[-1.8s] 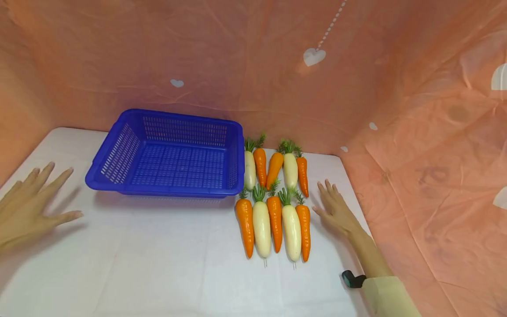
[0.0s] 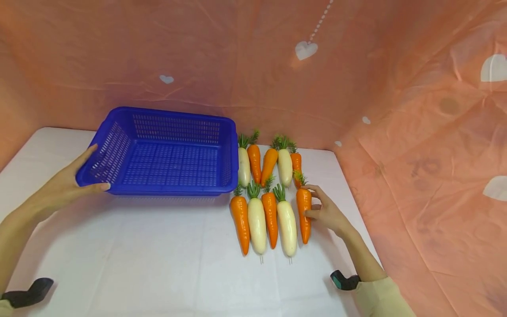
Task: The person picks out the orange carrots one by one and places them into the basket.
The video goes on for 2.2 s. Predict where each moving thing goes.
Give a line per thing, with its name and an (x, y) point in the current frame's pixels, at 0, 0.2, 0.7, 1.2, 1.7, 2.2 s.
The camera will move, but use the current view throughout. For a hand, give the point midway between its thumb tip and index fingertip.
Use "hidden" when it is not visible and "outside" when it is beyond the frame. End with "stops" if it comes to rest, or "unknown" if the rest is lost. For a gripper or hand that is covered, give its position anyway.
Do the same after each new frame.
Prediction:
orange carrot: (304, 212) (303, 203) (283, 175) (248, 153) (210, 150) (178, 149)
right hand: (299, 201) (298, 191) (277, 162) (242, 140) (202, 136) (169, 137)

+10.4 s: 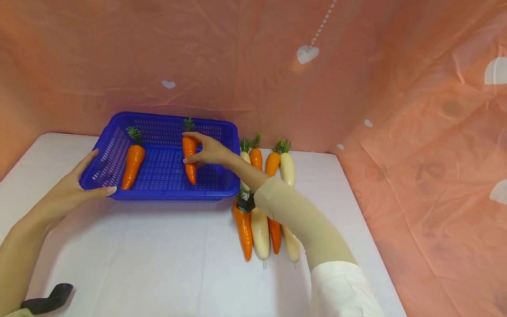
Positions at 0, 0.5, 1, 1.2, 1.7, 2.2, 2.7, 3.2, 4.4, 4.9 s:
orange carrot: (190, 158) (166, 162) (149, 167) stops
white radish: (292, 243) (292, 243) (292, 243) (292, 243) (292, 243) (292, 243) (292, 243) (292, 243) (292, 243) (309, 223)
right hand: (179, 148) (157, 151) (140, 157) (140, 158) (146, 158) (170, 145) (204, 150) (237, 168) (268, 209) (265, 207)

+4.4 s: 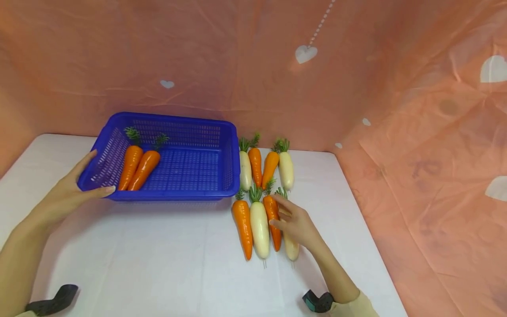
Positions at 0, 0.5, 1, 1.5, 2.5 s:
orange carrot: (273, 220) (273, 220) (274, 215) (262, 193) (205, 159)
white radish: (292, 240) (309, 220) (306, 232) stops
right hand: (267, 208) (264, 206) (266, 202) (257, 178) (195, 147)

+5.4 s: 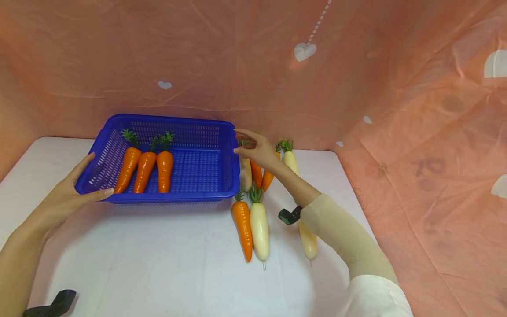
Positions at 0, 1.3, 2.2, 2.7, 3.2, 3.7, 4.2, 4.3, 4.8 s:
orange carrot: (269, 175) (269, 168) (270, 163) (268, 152) (244, 146) (218, 150) (194, 157) (190, 159) (179, 167)
right hand: (232, 140) (267, 160) (265, 155) (262, 143) (236, 136) (208, 139) (185, 147) (181, 149) (170, 158)

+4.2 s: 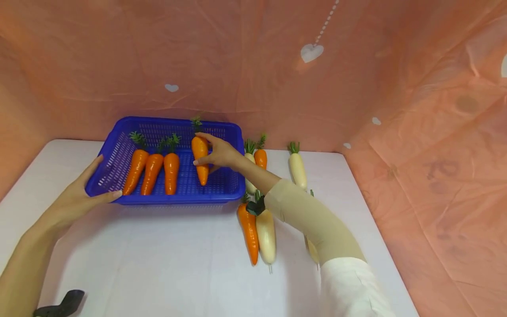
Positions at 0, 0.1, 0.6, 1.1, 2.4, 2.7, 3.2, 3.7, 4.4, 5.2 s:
orange carrot: (200, 158) (196, 161) (185, 168) stops
orange carrot: (261, 160) (261, 160) (261, 160) (261, 160) (261, 160) (261, 160) (262, 169) (268, 163) (242, 158) (204, 164)
right hand: (191, 149) (187, 151) (177, 159) (181, 157) (255, 147) (259, 153) (254, 157) (261, 149) (232, 140) (195, 150)

